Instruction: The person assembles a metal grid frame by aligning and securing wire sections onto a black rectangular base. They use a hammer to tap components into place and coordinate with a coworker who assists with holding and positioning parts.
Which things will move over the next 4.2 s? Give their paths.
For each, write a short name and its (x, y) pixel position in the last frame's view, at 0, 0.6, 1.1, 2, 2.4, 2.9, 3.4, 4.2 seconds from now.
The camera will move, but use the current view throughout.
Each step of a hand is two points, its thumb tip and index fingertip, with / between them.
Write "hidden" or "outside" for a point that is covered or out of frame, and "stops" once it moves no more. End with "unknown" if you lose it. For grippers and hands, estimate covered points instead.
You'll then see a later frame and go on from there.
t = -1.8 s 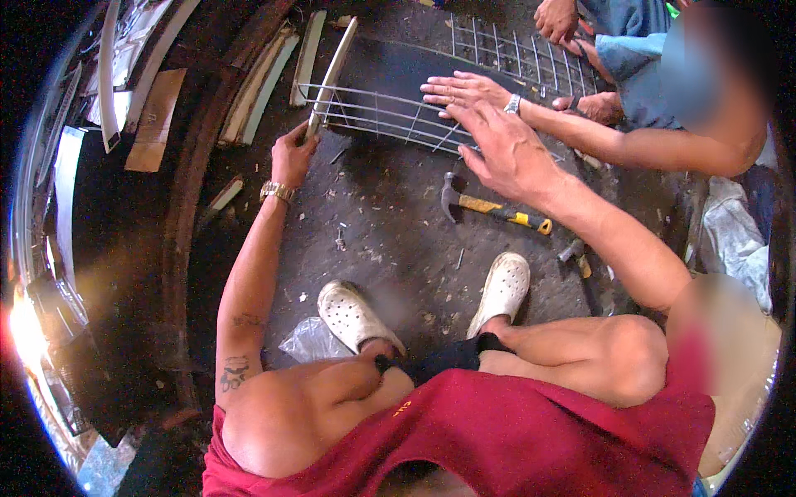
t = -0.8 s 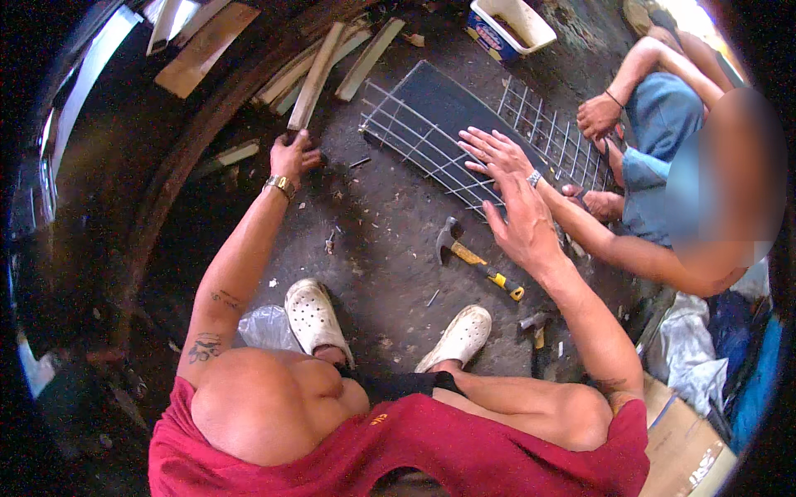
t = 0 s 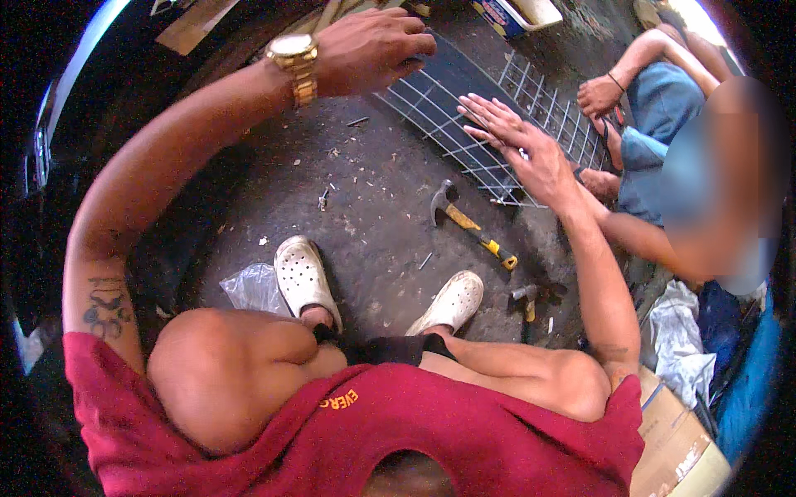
wire grid panel: (453, 132) (465, 140) (458, 134) (447, 119) (450, 120) (446, 118) (444, 118) (453, 125)
left hand: (409, 68)/(418, 49) (403, 86)/(423, 70) (402, 89)/(428, 75) (366, 71)/(375, 55) (372, 70)/(379, 60) (360, 70)/(371, 58) (356, 71)/(366, 55) (343, 72)/(347, 56)
right hand: (510, 146)/(482, 115) (509, 161)/(497, 126) (499, 166)/(492, 153) (502, 164)/(497, 155) (501, 164)/(497, 155) (500, 164)/(497, 153) (498, 167)/(496, 153) (531, 147)/(530, 137)

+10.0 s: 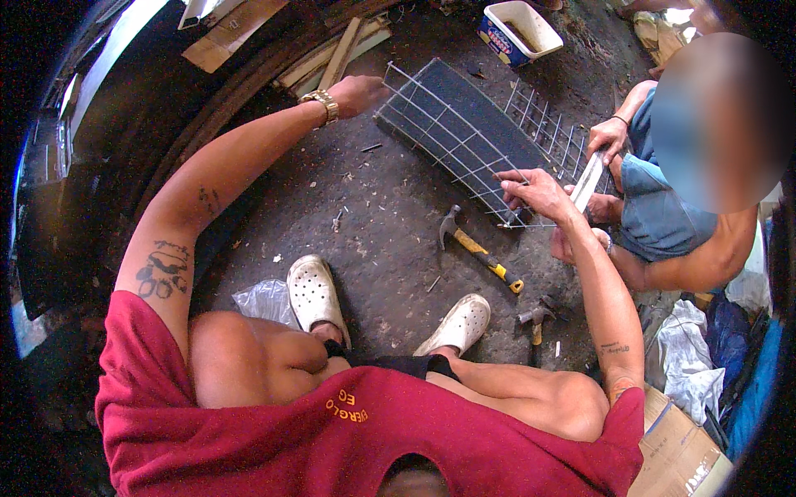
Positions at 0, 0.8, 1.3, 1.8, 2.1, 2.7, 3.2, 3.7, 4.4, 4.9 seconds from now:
wire grid panel: (450, 144) (462, 141) (463, 140) (454, 143) (461, 152) (498, 159) (541, 232) (559, 245) stops
left hand: (390, 94)/(382, 84) (389, 92)/(383, 92) (399, 91)/(385, 95) (396, 97)/(383, 96) (393, 90)/(380, 92) (457, 83)/(441, 91) (458, 82)/(441, 66) (407, 106)/(381, 93) (412, 139)/(384, 128) (409, 141)/(384, 132)
right hand: (502, 184)/(496, 177) (505, 174)/(498, 168) (508, 162)/(514, 153) (503, 168)/(517, 153) (509, 167)/(515, 154) (555, 243)/(539, 220) (545, 290)/(551, 259) (554, 289)/(566, 260) (572, 289)/(579, 259) (563, 289)/(571, 260)

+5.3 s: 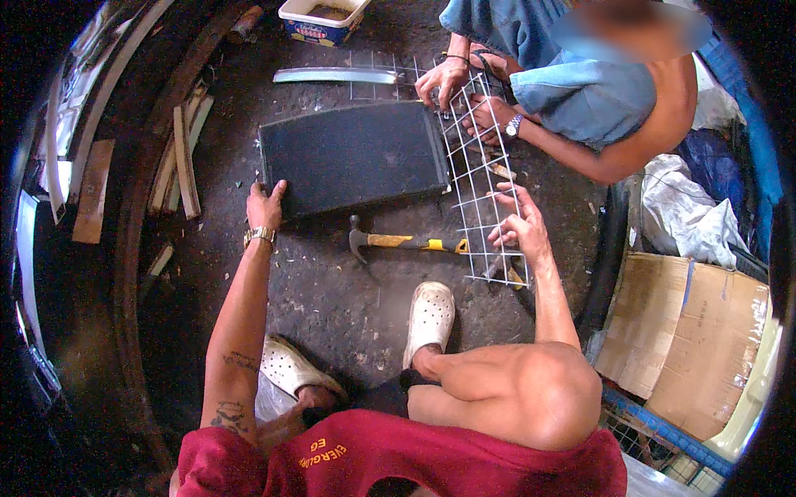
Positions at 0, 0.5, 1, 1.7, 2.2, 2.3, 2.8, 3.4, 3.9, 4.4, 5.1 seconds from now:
wire grid panel: (483, 178) (483, 164) (489, 167) (494, 169) (453, 182) (447, 190) (438, 197) (439, 197) (462, 172) (495, 171) (495, 170)
right hand: (511, 220)/(501, 185) (508, 201)/(495, 167) (504, 206)/(492, 171) (500, 205)/(488, 170) (505, 202)/(492, 168) (507, 201)/(494, 169) (508, 198)/(498, 167) (507, 198)/(498, 166) (504, 200)/(496, 167) (496, 201)/(485, 170) (489, 198)/(482, 171)

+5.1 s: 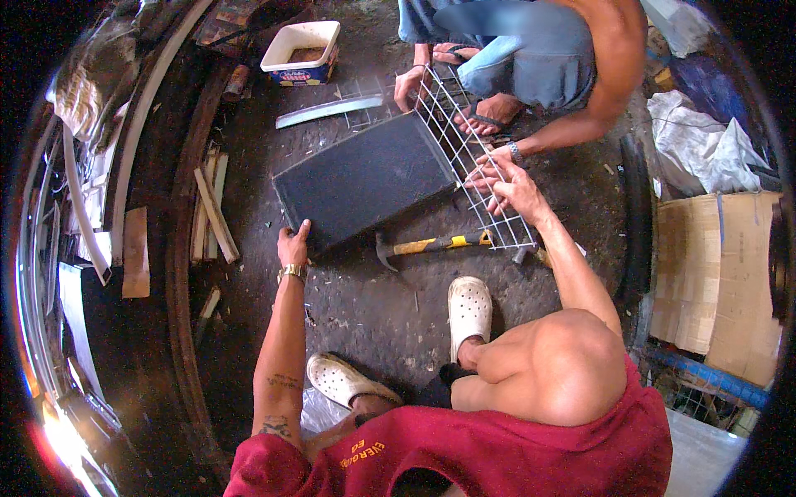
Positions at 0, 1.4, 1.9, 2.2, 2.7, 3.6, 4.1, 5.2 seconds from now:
wire grid panel: (475, 155) (441, 177) (435, 187) (435, 188) (314, 220) (314, 220) (405, 149) (409, 157)
left hand: (307, 220)/(291, 230) (310, 217)/(294, 227) (274, 208)/(252, 208) (178, 196)/(163, 193) (222, 221)/(213, 212) (229, 227)/(218, 221) (345, 172)/(344, 157) (366, 172)/(368, 178)
right hand: (493, 185)/(481, 161) (502, 184)/(484, 158) (504, 184)/(488, 154) (508, 168)/(511, 142) (500, 211)/(477, 177) (454, 344)/(447, 312) (436, 118)/(433, 115) (460, 146)/(445, 142)

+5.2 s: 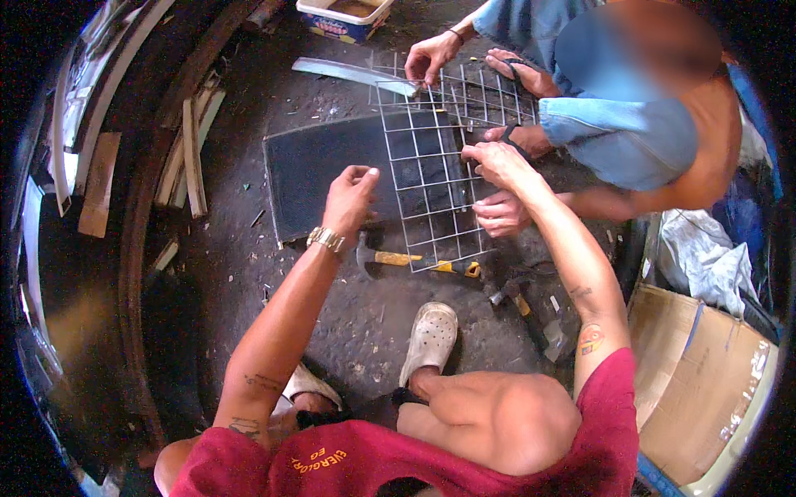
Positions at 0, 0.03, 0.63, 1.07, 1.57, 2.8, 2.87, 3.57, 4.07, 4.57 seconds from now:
wire grid panel: (425, 168) (428, 168) (428, 173) (359, 186) (248, 173) (243, 176) (243, 176) (248, 170) (239, 168) (246, 158)
left hand: (378, 173)/(376, 178) (376, 173)/(372, 176) (360, 201)/(354, 200) (277, 196)/(276, 208) (201, 234)/(218, 229) (224, 188)/(230, 190) (225, 188)/(231, 191) (232, 187)/(236, 192) (227, 187)/(226, 186) (248, 195)/(242, 171)
right hand: (480, 170)/(466, 160) (481, 171)/(468, 160) (478, 187)/(474, 182) (421, 214)/(415, 201) (317, 194)/(308, 185) (272, 168)/(263, 164) (271, 167)/(262, 163) (274, 156)/(266, 151) (290, 137)/(288, 131) (403, 227)/(391, 224)

